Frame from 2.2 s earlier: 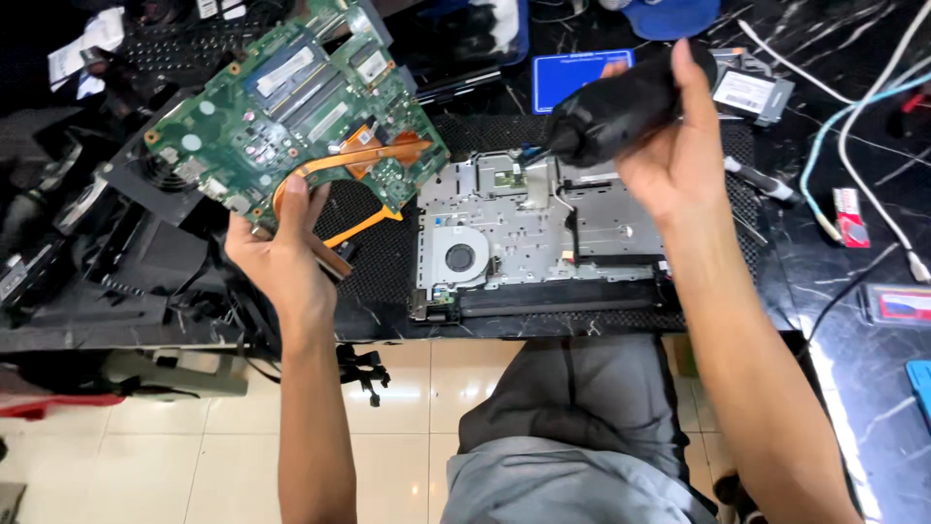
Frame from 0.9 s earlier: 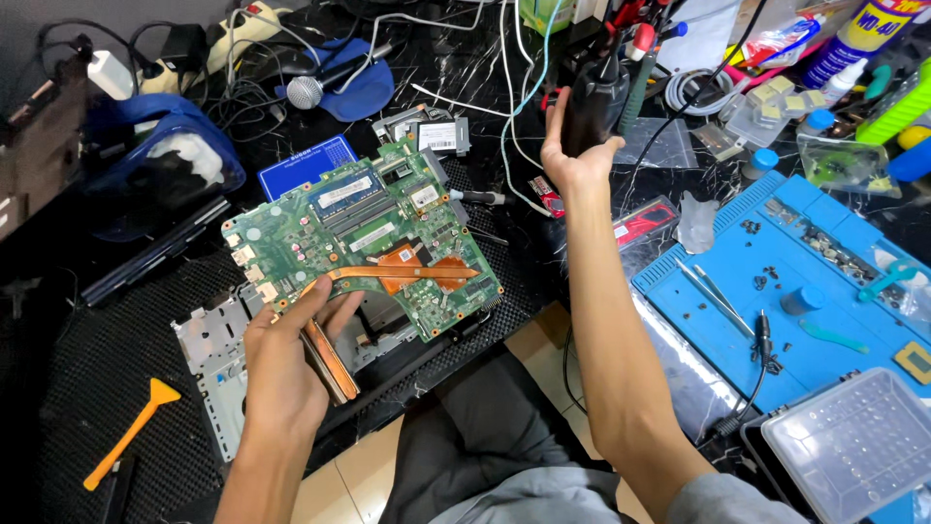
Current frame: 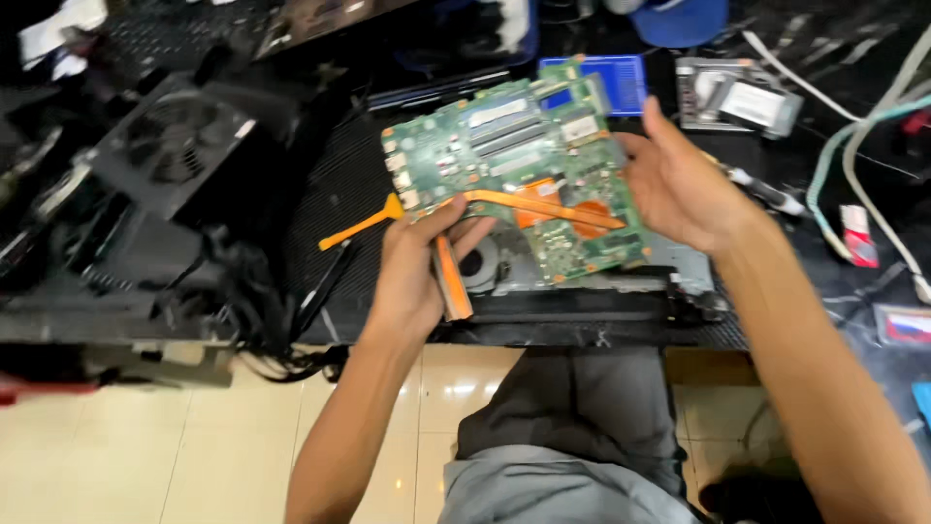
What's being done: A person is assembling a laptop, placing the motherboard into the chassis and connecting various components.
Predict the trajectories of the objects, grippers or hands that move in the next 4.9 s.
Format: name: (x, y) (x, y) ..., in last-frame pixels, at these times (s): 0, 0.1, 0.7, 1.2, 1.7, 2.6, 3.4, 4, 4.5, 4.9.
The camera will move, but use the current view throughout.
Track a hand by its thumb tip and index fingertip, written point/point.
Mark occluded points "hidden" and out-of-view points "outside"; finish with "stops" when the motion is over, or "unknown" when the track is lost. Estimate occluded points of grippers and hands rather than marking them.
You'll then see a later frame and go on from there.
green laptop motherboard with copper heat pipe: (516, 182) (501, 178) (501, 177) (565, 145) (502, 171) (417, 134) (437, 185) (465, 201) (474, 204) (479, 206)
left hand: (462, 202)/(466, 213) (445, 205)/(446, 202) (425, 166)/(408, 201) (404, 150)/(412, 125) (405, 174)/(407, 157) (332, 166)/(355, 164) (358, 199)/(371, 205) (385, 203)/(401, 197) (391, 205)/(408, 199) (397, 206)/(414, 200)
right hand: (646, 102)/(573, 140) (621, 97)/(549, 143) (594, 135)/(574, 129) (649, 112)/(633, 108) (581, 123)/(558, 131) (584, 212)/(581, 211) (559, 281)/(588, 249) (582, 255)/(591, 252) (585, 245)/(591, 242) (582, 247)/(588, 240)

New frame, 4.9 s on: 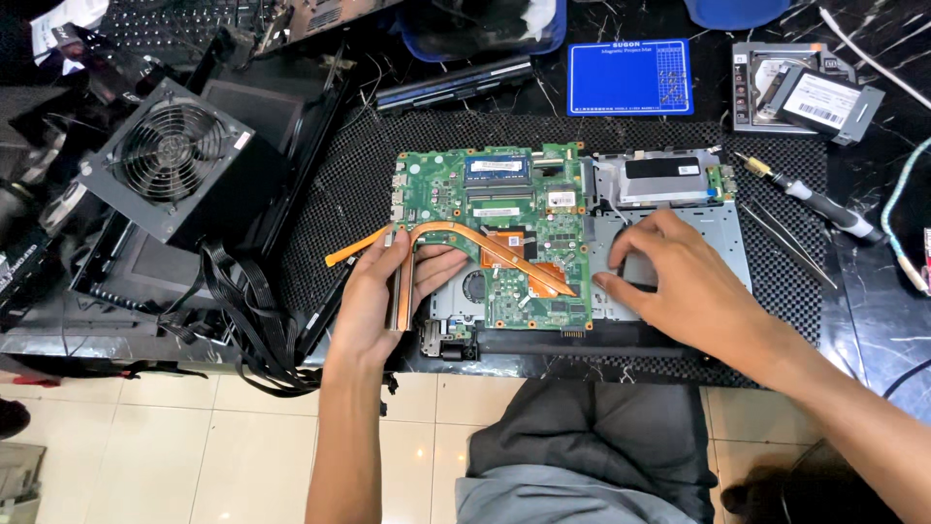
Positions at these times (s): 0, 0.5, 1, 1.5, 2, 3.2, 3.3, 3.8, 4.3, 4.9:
green laptop motherboard with copper heat pipe: (492, 230) (480, 232) (471, 229) (490, 238) (509, 243) (521, 225) stops
black cable with white connector: (617, 262) (613, 270) (609, 275) (621, 273) (623, 263) (630, 253) stops
left hand: (402, 235)/(421, 224) (395, 237)/(412, 240) (387, 235)/(401, 243) (408, 240)/(422, 241) (424, 239)/(438, 238) (441, 217)/(441, 209) (442, 217)/(441, 211) (441, 216)/(445, 208) stops
right hand: (607, 278)/(614, 269) (599, 318)/(635, 281) (621, 322)/(634, 304) (625, 321)/(630, 294) (628, 306)/(635, 293) (630, 304)/(633, 251) stops

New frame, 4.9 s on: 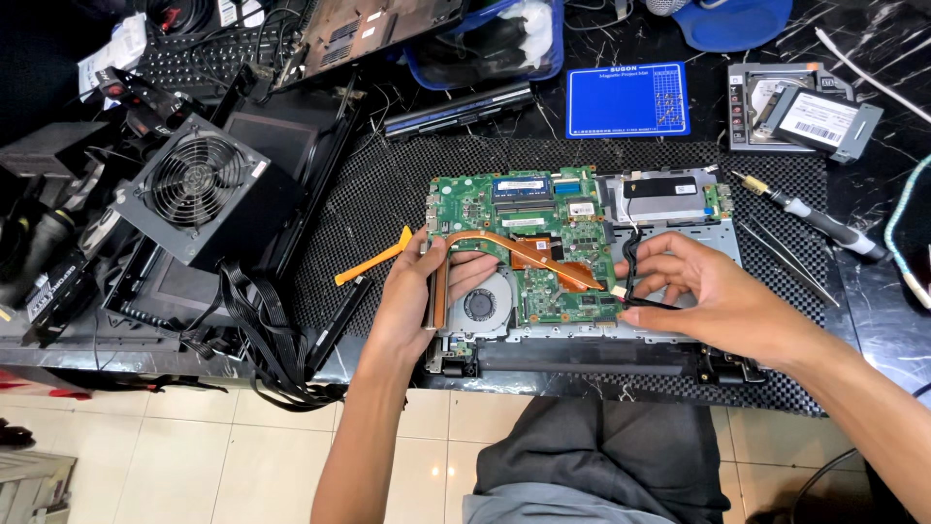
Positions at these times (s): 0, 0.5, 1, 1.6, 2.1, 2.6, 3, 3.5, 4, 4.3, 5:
black cable with white connector: (631, 269) (623, 276) (621, 279) stops
left hand: (440, 241)/(447, 228) (440, 244)/(445, 231) (439, 251)/(425, 230) (437, 258)/(426, 234) (440, 256)/(430, 235) (435, 267)/(428, 234) (418, 259)/(421, 234) (419, 264)/(425, 240) (422, 257)/(428, 237) (423, 254)/(429, 235) (445, 253)/(430, 228)
right hand: (627, 321)/(631, 269) (625, 329)/(624, 278) (623, 333)/(620, 292) (621, 333)/(620, 302) (620, 335)/(621, 297) (618, 335)/(619, 301) (619, 336)/(620, 298) (618, 333)/(620, 297) (615, 329)/(621, 292) stops

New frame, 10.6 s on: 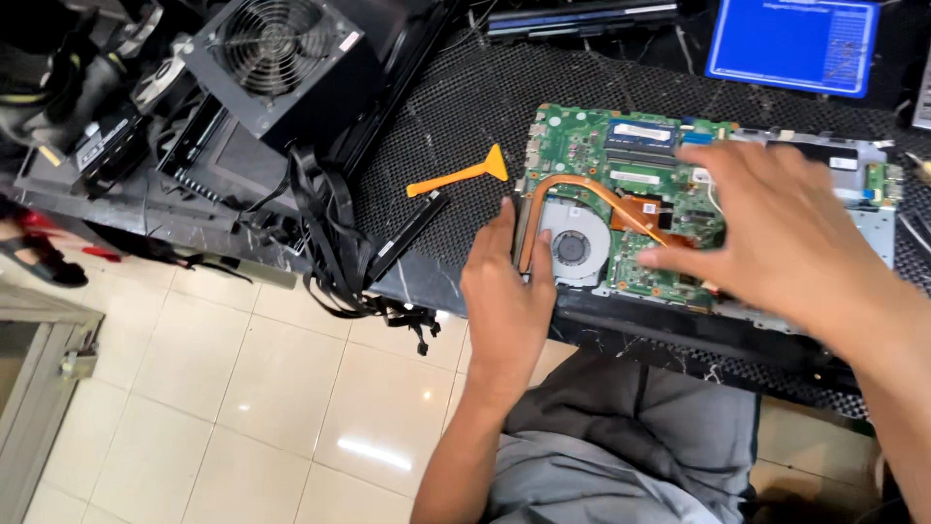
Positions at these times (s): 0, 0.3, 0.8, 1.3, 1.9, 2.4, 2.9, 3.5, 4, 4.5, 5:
left hand: (542, 234)/(503, 197) (538, 242)/(502, 211) (540, 238)/(513, 210) (540, 239)/(514, 211) (541, 238)/(515, 212) (542, 238)/(516, 213) (540, 237)/(518, 214) (543, 241)/(526, 220) (606, 281)/(592, 282) (602, 280)/(595, 285) (603, 281)/(595, 296)
right hand: (642, 264)/(687, 151) (675, 176)/(693, 122) (747, 211)/(751, 201) (739, 233)/(741, 203) (741, 232)/(740, 203) (741, 230)/(738, 201) stops

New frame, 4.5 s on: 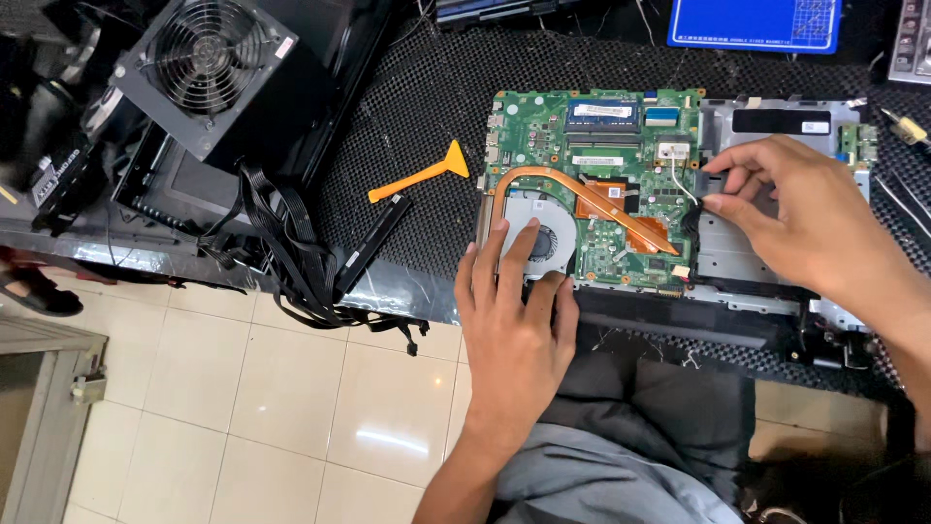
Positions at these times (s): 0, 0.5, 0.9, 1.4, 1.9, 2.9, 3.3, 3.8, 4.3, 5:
left hand: (565, 277)/(559, 282) (565, 280)/(558, 295) (560, 289)/(554, 297) (557, 300)/(551, 304) (553, 303)/(550, 305) (507, 190)/(469, 150) (515, 186)/(482, 159) (519, 186)/(483, 155) (559, 187)/(508, 123) (735, 149)/(713, 72)
right hand: (713, 205)/(711, 174) (715, 203)/(710, 170) (713, 202)/(710, 171) (713, 205)/(709, 174) (712, 207)/(708, 175) (711, 207)/(707, 180) (710, 209)/(707, 182) (711, 207)/(708, 176) (728, 126)/(733, 123) (741, 117)/(744, 97)

